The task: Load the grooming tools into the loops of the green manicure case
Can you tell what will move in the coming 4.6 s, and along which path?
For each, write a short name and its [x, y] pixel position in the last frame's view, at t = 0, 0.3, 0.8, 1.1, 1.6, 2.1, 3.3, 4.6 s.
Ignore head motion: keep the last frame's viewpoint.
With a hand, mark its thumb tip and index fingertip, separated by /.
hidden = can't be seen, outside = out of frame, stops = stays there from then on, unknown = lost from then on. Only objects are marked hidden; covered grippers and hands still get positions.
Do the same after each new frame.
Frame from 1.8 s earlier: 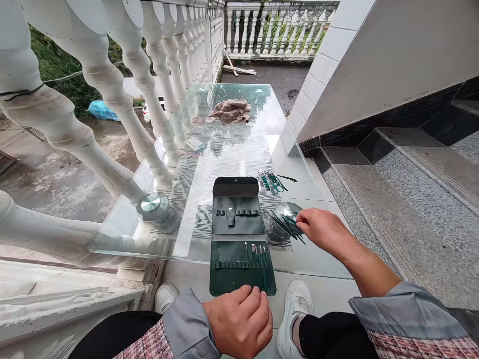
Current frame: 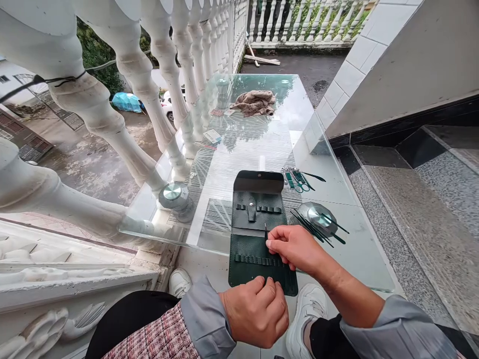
green steel-tipped manicure tool: [266, 234] [263, 245] [266, 246] [267, 253] stops
left hand: [286, 319]/[285, 301] [287, 320]/[286, 301] [286, 321]/[287, 302] [286, 321]/[287, 302] [286, 320]/[287, 300] [285, 316]/[287, 298] [277, 303]/[280, 287] [281, 306]/[284, 289]
right hand: [269, 244]/[272, 249] [271, 249]/[276, 258] [271, 230]/[264, 235] [273, 234]/[267, 241] [282, 229]/[275, 234] [287, 236]/[280, 239] [273, 246]/[271, 252] [274, 242]/[272, 246]

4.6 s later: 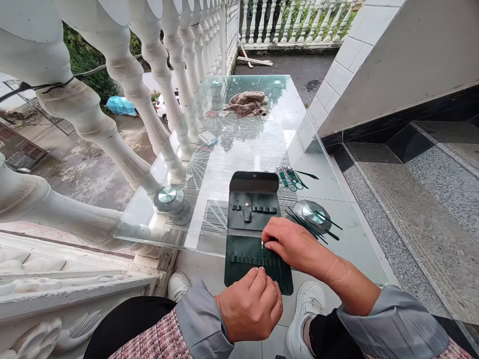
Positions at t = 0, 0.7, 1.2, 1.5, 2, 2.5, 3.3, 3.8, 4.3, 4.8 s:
right hand: [269, 242]/[267, 246] [269, 244]/[268, 248] [270, 235]/[266, 241] [269, 243]/[264, 245] [271, 226]/[271, 231] [267, 233]/[265, 236] [267, 233]/[263, 243] [308, 208]/[299, 205] [333, 216]/[332, 219] [326, 214]/[325, 221]

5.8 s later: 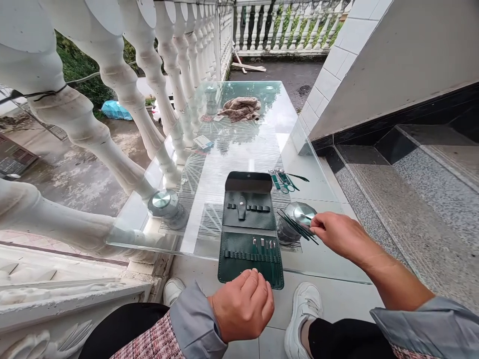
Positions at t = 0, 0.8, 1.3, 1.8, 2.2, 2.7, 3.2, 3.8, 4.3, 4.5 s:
green-handled nail file: hidden hidden [350, 245] [359, 230] [263, 231] [249, 233] [252, 240] [250, 244] [248, 248] [247, 249]
right hand: [315, 228]/[317, 235] [322, 229]/[315, 229] [354, 246]/[352, 239] [349, 228]/[346, 216] [260, 230]/[266, 231] [250, 237]/[253, 237] [256, 240]/[260, 244] [253, 245]/[260, 251] [250, 231]/[252, 241] [250, 232]/[250, 239]

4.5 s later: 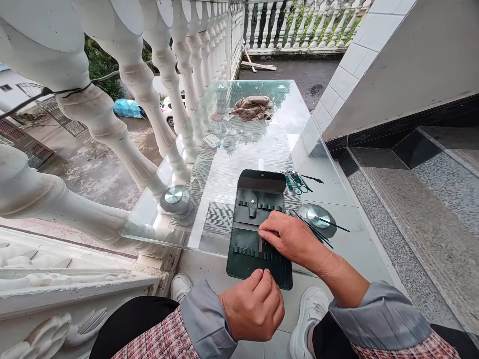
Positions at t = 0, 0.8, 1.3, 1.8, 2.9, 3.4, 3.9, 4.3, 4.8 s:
green flat-bladed pedicure knife: [335, 226] [335, 226] [335, 226] [335, 226] [327, 220] [340, 219] [351, 210] [281, 221] [267, 227]
left hand: [280, 308]/[282, 291] [278, 305]/[281, 287] [277, 301]/[280, 285] [280, 303]/[282, 287] [288, 314]/[290, 296] [287, 317]/[289, 297] [279, 299]/[280, 281] [279, 302]/[281, 284] [275, 296]/[276, 277]
right hand: [262, 231]/[262, 238] [270, 235]/[258, 238] [280, 233]/[272, 238] [278, 241]/[275, 247] [332, 219]/[332, 226] [345, 220]/[351, 219] [350, 215]/[348, 213] [279, 223]/[278, 216] [265, 223]/[264, 212]

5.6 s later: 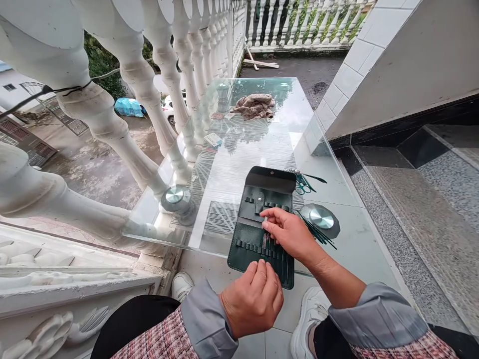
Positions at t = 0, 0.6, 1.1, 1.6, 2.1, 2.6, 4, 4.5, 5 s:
green flat-bladed pedicure knife: [265, 224] [261, 227] [259, 234] [258, 237] [259, 245] [259, 249] [258, 244] stops
green tweezers: hidden hidden hidden hidden hidden hidden [304, 220] [318, 217] [282, 248]
left hand: [277, 296]/[279, 278] [277, 297]/[279, 279] [278, 300]/[279, 281] [277, 298]/[278, 279] [276, 298]/[278, 279] [276, 295]/[278, 278] [301, 323]/[299, 303] [319, 316]/[317, 303] [288, 271]/[283, 263]
right hand: [264, 223]/[260, 218] [263, 223]/[259, 220] [267, 217]/[258, 210] [263, 223]/[253, 222] [262, 229]/[253, 228] [267, 232]/[256, 232] [313, 224]/[319, 233] [322, 221]/[315, 211] [283, 255]/[284, 252]

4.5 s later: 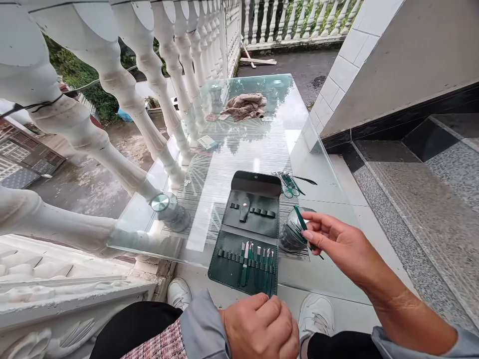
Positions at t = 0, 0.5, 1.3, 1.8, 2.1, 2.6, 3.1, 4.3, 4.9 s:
green manicure case: [249, 234] [242, 234] [242, 238] [243, 237] [242, 238] [236, 233] [237, 228] stops
green tweezers: [302, 224] [259, 261] [237, 236] [225, 242] [224, 253] [218, 253] stops
left hand: [295, 336]/[294, 321] [258, 289]/[257, 279] [242, 300]/[237, 307] [225, 296]/[226, 296] [225, 298]/[226, 301] [227, 300]/[230, 300] [232, 292]/[236, 284] [324, 338]/[317, 323] [314, 342]/[304, 332]
right hand: [302, 230]/[298, 218] [253, 272]/[256, 267] [229, 226]/[233, 218] [220, 226]/[220, 223] [220, 231]/[220, 236] [218, 236]/[210, 240] [304, 225]/[308, 230] [329, 227]/[328, 233] [316, 234]/[313, 241]

